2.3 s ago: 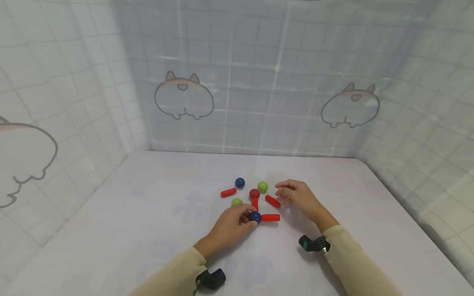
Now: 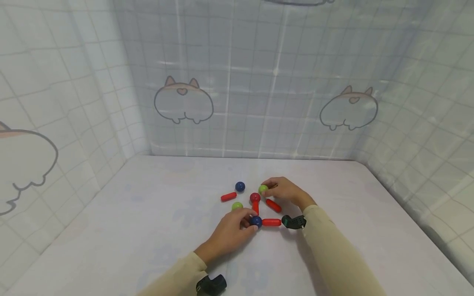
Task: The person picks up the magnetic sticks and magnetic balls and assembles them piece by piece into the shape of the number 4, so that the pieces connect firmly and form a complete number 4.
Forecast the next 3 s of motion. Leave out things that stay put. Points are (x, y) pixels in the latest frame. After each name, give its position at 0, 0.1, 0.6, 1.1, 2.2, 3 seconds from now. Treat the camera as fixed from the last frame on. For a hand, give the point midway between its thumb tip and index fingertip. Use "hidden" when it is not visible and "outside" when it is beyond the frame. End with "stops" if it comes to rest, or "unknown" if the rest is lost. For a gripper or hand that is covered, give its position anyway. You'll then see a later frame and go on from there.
green magnetic ball: (264, 190) (264, 190) (265, 190) (266, 189) (269, 187) (276, 189)
right hand: (256, 192) (256, 192) (257, 192) (258, 191) (262, 187) (270, 188)

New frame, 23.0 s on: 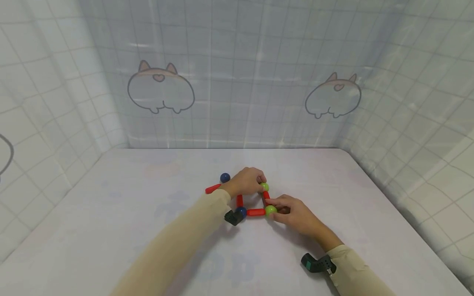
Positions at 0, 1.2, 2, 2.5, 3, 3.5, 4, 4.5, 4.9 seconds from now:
red magnetic stick: (213, 188) (213, 188) (213, 188) (213, 188) (214, 190) (213, 190) (219, 195) (231, 198) (237, 202)
left hand: (259, 188) (255, 179) (216, 175) (207, 189) (205, 191) (205, 194) (211, 199) (224, 200) (233, 200)

